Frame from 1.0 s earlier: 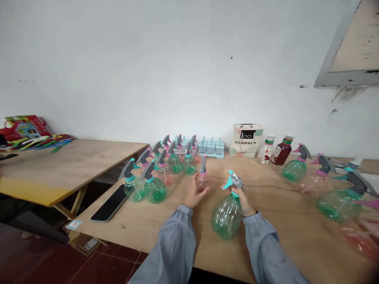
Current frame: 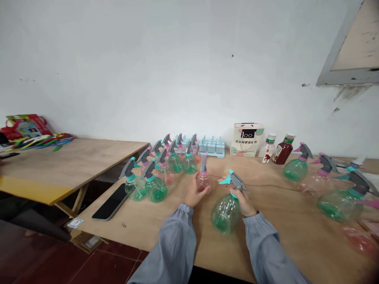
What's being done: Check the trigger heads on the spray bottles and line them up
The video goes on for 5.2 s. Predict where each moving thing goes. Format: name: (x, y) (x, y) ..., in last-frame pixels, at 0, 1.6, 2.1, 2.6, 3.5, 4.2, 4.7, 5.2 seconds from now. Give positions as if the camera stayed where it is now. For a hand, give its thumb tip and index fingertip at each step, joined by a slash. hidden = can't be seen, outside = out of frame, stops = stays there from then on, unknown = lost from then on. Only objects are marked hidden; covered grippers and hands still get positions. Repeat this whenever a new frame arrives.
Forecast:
green spray bottle with teal trigger: (227, 207) (276, 171) (277, 164) stops
pink spray bottle with pink trigger: (203, 178) (205, 178) (206, 178) (215, 183) (238, 195) (233, 202) (228, 200) (231, 199)
green spray bottle with teal trigger: (190, 161) (190, 161) (190, 161) (190, 161) (193, 159) (205, 180) stops
left hand: (208, 187)/(200, 172) (209, 188)/(200, 173) (211, 189)/(202, 172) (220, 195)/(211, 176) (198, 163)/(189, 157) (210, 182)/(201, 174) stops
right hand: (229, 189)/(224, 186) (267, 176)/(285, 174) (270, 166)/(287, 168) (247, 177)/(252, 170) (239, 177)/(233, 173) (235, 175)/(229, 179) (231, 178)/(227, 180) (235, 176)/(231, 179)

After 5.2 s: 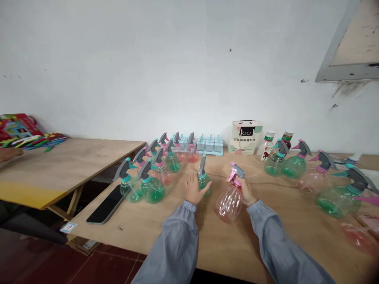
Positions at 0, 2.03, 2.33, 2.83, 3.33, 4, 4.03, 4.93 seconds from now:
pink spray bottle with pink trigger: (230, 199) (291, 176) stops
green spray bottle with teal trigger: (203, 179) (203, 179) (213, 184) (226, 189) (229, 193) (236, 209) (236, 209) (236, 206)
pink spray bottle with pink trigger: (193, 151) (193, 151) (193, 151) (193, 151) (195, 149) (205, 178) stops
left hand: (209, 181)/(200, 172) (209, 182)/(202, 171) (215, 186)/(213, 177) (197, 153)/(188, 146) (198, 155)/(193, 148) (211, 187)/(203, 174) stops
right hand: (234, 175)/(230, 178) (293, 169)/(312, 166) (240, 178)/(246, 167) (221, 180)/(230, 166) (223, 188)/(226, 169) (232, 182)/(218, 182) (232, 182)/(218, 183) (236, 182)/(228, 181)

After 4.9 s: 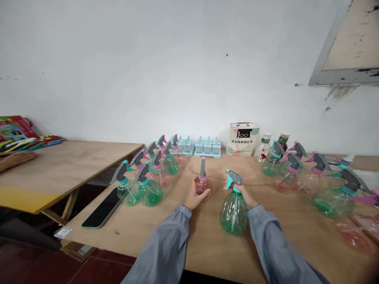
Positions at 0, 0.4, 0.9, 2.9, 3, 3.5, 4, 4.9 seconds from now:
green spray bottle with teal trigger: (234, 208) (232, 207) (230, 206) (306, 197) stops
pink spray bottle with pink trigger: (203, 181) (202, 182) (202, 182) (209, 190) (214, 194) (221, 198) (227, 198) (228, 206)
green spray bottle with teal trigger: (149, 189) (149, 189) (149, 189) (149, 189) (149, 189) (149, 189) (167, 187) (196, 184)
left hand: (209, 190)/(200, 177) (209, 190)/(201, 177) (209, 190)/(201, 177) (212, 196)/(208, 180) (214, 197)/(213, 181) (164, 187)/(155, 181) unknown

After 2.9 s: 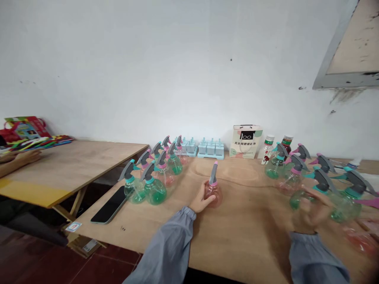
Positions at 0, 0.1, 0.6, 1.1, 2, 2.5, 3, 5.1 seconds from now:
pink spray bottle with pink trigger: (213, 189) (218, 192) (225, 195) (231, 196) (233, 204) (230, 203) (229, 202) hidden
green spray bottle with teal trigger: (154, 189) (154, 189) (154, 189) (172, 186) (200, 183) stops
left hand: (215, 196)/(211, 180) (217, 197)/(216, 181) (168, 185)/(160, 179) unknown

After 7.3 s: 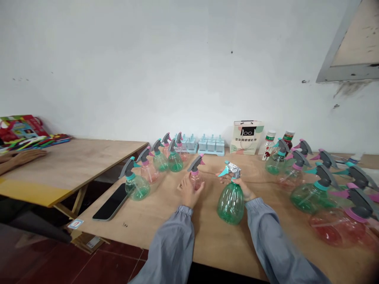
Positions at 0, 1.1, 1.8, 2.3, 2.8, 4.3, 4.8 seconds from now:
green spray bottle with teal trigger: (231, 199) (231, 199) (253, 181) (257, 178) (260, 167) (259, 159) (259, 159)
pink spray bottle with pink trigger: (195, 176) hidden (195, 176) (196, 176) (196, 176) (226, 194) (231, 195)
right hand: (230, 179)/(221, 173) (231, 179)/(222, 175) (248, 166)/(249, 164) (256, 171)/(273, 163) (251, 171)/(269, 168) (224, 186)/(230, 170) (229, 181)/(229, 184)

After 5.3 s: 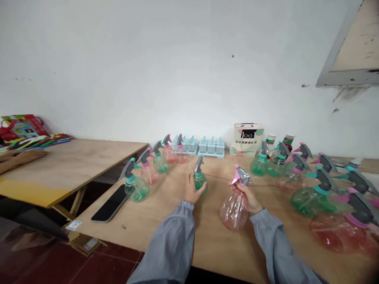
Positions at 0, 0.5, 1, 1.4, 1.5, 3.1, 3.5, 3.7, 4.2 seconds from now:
pink spray bottle with pink trigger: (235, 205) (233, 216) (232, 213) (232, 213) (231, 211) (272, 178) stops
green spray bottle with teal trigger: (199, 178) (200, 179) (200, 179) (200, 178) (200, 179) (202, 180) (222, 195) (225, 196) (229, 199)
left hand: (204, 182)/(196, 172) (205, 183)/(197, 172) (204, 184)/(197, 173) (205, 184)/(197, 173) (205, 184)/(197, 172) (208, 185)/(200, 173) (226, 204)/(222, 183) (196, 166)/(189, 159) (188, 153)/(182, 150)
right hand: (237, 185)/(232, 183) (232, 192)/(223, 187) (231, 191)/(223, 184) (232, 191)/(225, 185) (231, 191)/(224, 184) (267, 174)/(279, 167) (221, 187)/(230, 171) (224, 189)/(231, 173) (226, 186)/(225, 177)

